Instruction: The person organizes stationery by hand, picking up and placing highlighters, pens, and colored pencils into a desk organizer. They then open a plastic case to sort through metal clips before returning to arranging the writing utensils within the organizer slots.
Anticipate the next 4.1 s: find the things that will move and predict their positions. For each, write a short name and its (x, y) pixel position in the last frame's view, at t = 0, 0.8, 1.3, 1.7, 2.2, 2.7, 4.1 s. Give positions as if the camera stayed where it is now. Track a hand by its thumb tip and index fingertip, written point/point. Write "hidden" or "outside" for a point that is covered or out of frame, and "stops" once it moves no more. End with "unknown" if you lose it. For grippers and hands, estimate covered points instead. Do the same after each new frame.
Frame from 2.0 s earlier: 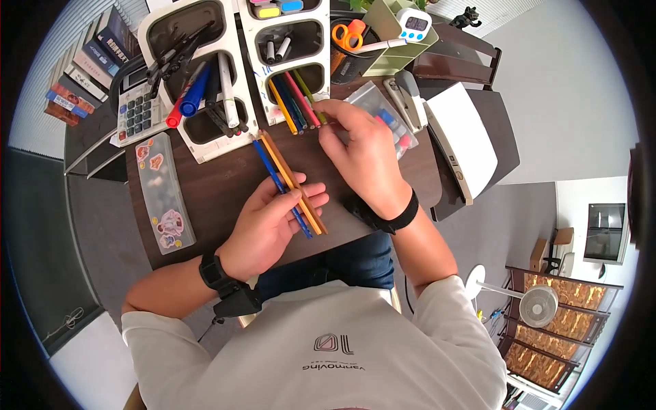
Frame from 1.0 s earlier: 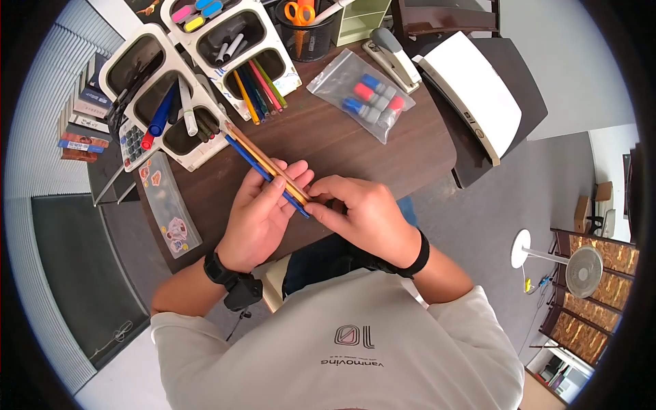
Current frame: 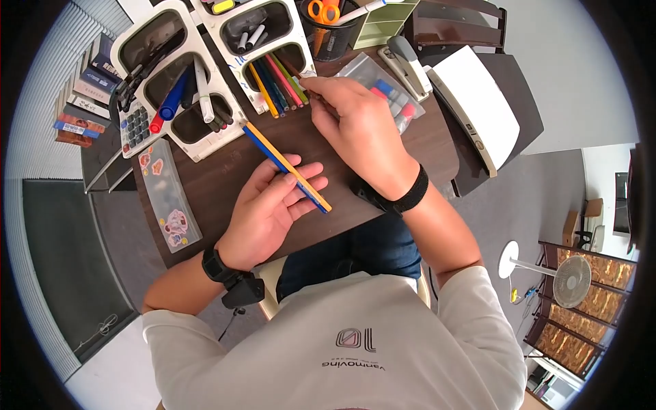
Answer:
light orange pencil: (287, 166) (278, 164) (350, 105) (294, 67) (299, 75) (299, 75) hidden
blue pencil: (284, 169) (290, 173) (284, 178) (275, 181) (269, 175) (287, 185) hidden
left hand: (288, 176)/(298, 158) (292, 179)/(300, 162) (292, 178)/(291, 174) (289, 181)/(284, 178) (281, 174)/(280, 174) (303, 180)/(299, 176) (286, 147)/(260, 109)
right hand: (321, 104)/(311, 84) (338, 196)/(337, 181) (390, 141)/(395, 123) (305, 95)/(313, 78) (310, 188)/(312, 149) (330, 207)/(324, 185) (334, 137)/(325, 125)

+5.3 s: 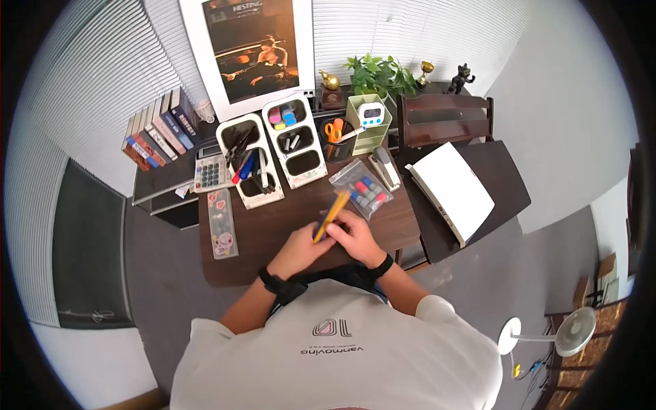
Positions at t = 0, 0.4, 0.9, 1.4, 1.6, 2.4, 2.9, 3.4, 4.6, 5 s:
bunch of colored pencils: (332, 215) (335, 220) (329, 224) (325, 235) (349, 228) (367, 254) (370, 253) (364, 254) (385, 229) (374, 228)
left hand: (330, 235)/(325, 230) (326, 241)/(323, 224) (321, 230)/(321, 207) (339, 234)/(335, 224) (296, 230)/(295, 205) (355, 272)/(352, 264) (360, 265)/(360, 264) (356, 266)/(355, 265) (384, 242)/(378, 240) (376, 244)/(370, 240)
right hand: (330, 223)/(325, 214) (319, 213)/(322, 217) (309, 220)/(313, 222) (310, 233)/(311, 224) (325, 222)/(328, 229) (387, 215)/(388, 233) (380, 217)/(380, 230) (372, 219)/(373, 231) (384, 199)/(386, 207) (377, 200)/(376, 206)

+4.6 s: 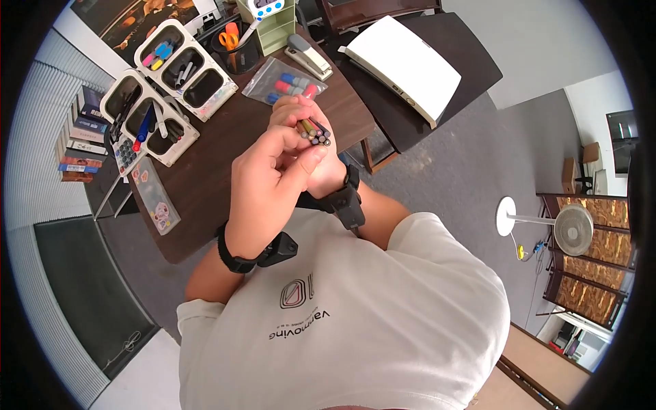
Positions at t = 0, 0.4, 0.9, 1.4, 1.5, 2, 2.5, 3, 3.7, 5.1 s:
bunch of colored pencils: (313, 130) (300, 132) (297, 127) (294, 124) (292, 125) (286, 132) (248, 177) (210, 205) (205, 233) (209, 200)
pink pencil: hidden hidden (297, 126) (292, 125) (291, 126) (283, 133) hidden hidden hidden hidden
left hand: (311, 150)/(301, 150) (301, 155)/(291, 153) (298, 154)/(291, 149) (291, 157)/(287, 150) (289, 157)/(285, 151) (280, 166)/(276, 159) (268, 166)/(264, 158) (243, 192)/(217, 184) (243, 214)/(217, 195) (240, 193)/(222, 180)
right hand: (300, 92)/(304, 100) (295, 96)/(293, 104) (300, 86)/(295, 98) (310, 80)/(300, 95) (310, 80)/(299, 95) (305, 85)/(292, 102) (260, 121)/(239, 127) (250, 194)/(241, 164) (224, 238)/(214, 219) (222, 203)/(220, 184)

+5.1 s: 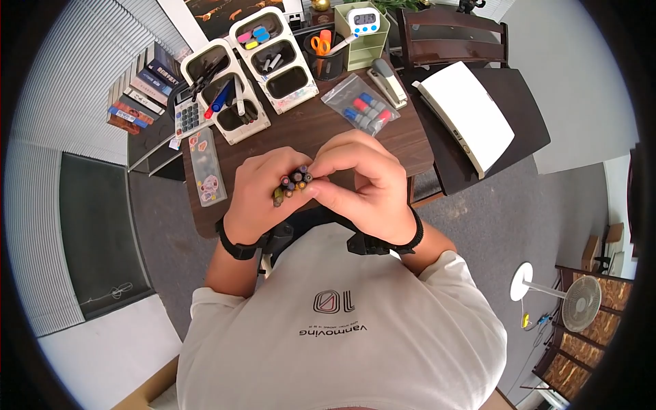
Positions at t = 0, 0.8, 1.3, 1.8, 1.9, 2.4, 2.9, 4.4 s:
bunch of colored pencils: (292, 183) (299, 173) (299, 169) (296, 170) (295, 170) (294, 179) (296, 186) (288, 153)
dark green pencil: hidden hidden (330, 101) (276, 99) stops
yellow pencil: hidden hidden (299, 167) (295, 167) (295, 166) (293, 178) (297, 184) (289, 149)
left hand: (321, 186)/(304, 170) (321, 183)/(309, 178) (301, 128)/(308, 139) (303, 133)/(304, 143) (301, 132)/(303, 143) (313, 150)/(314, 161) (319, 159)/(319, 176) (274, 116)/(294, 110)
right hand: (307, 189)/(314, 172) (319, 167)/(323, 149) (364, 113)/(366, 102) (280, 113)/(278, 101) (277, 116)/(275, 102) (315, 141)/(311, 142) (320, 147)/(317, 147) (296, 114)/(288, 99)

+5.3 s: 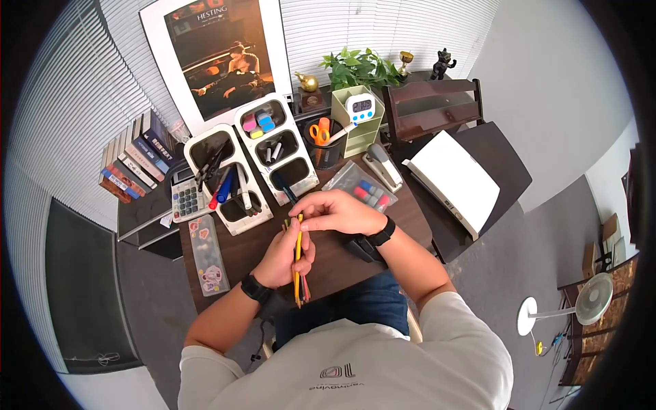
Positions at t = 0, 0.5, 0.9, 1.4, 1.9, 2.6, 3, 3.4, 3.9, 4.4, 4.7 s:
yellow pencil: (298, 252) (333, 176) (298, 175) (290, 187) stops
pink pencil: hidden hidden (305, 268) (307, 270) (308, 264) (323, 165) (293, 182) stops
dark brown pencil: hidden hidden hidden hidden hidden hidden hidden hidden (304, 257) (345, 161) (319, 164)
left hand: (289, 216)/(304, 243) (283, 212)/(297, 237) (284, 212)/(306, 215) (303, 226)/(317, 222) (315, 243)/(332, 233) (301, 222)/(317, 225) (306, 225)/(319, 223) (304, 226)/(321, 227) (308, 231)/(329, 228) (306, 228)/(328, 227) (297, 219)/(318, 219)
right hand: (303, 227)/(293, 215) (365, 147)/(361, 147) (319, 187)/(317, 176) (309, 205)/(307, 198) (309, 227)/(306, 226) (353, 158)/(351, 152) (310, 198)/(304, 187) (310, 200)/(305, 185) (308, 220)/(304, 219) (369, 143)/(361, 147) (352, 154)/(347, 153)

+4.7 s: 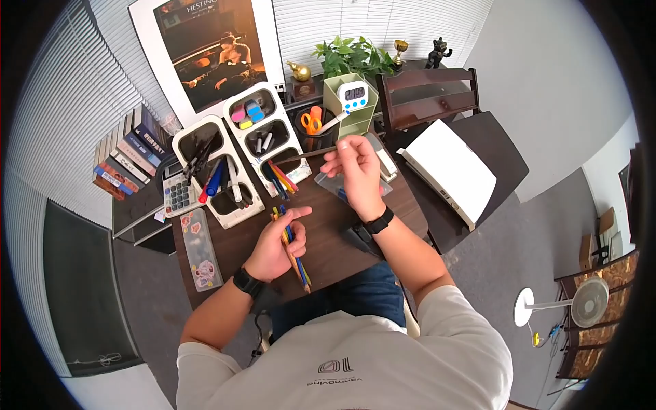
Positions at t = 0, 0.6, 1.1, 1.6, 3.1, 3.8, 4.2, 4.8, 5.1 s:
light orange pencil: hidden hidden hidden (290, 268) (293, 243) (296, 246) (304, 214) (303, 160) (289, 170)
blue pencil: hidden (297, 250) (297, 256) (309, 211) (297, 162) (285, 174) stops
dark brown pencil: (311, 154) (285, 174) hidden hidden hidden hidden hidden hidden hidden
left hand: (289, 211)/(310, 210) (292, 226)/(310, 209) (299, 222)/(318, 223) (294, 217)/(318, 225) (283, 208)/(297, 193) (291, 214)/(305, 215) (291, 213)/(313, 216) (273, 202)/(294, 201) (273, 204)/(295, 203)
right hand: (344, 143)/(339, 142) (298, 189)/(294, 179) (298, 208)/(297, 206) (327, 162)/(322, 167) (312, 170)/(317, 166) (296, 208)/(293, 202) (320, 170)/(314, 173) (320, 169)/(316, 159) (303, 191)/(296, 179)

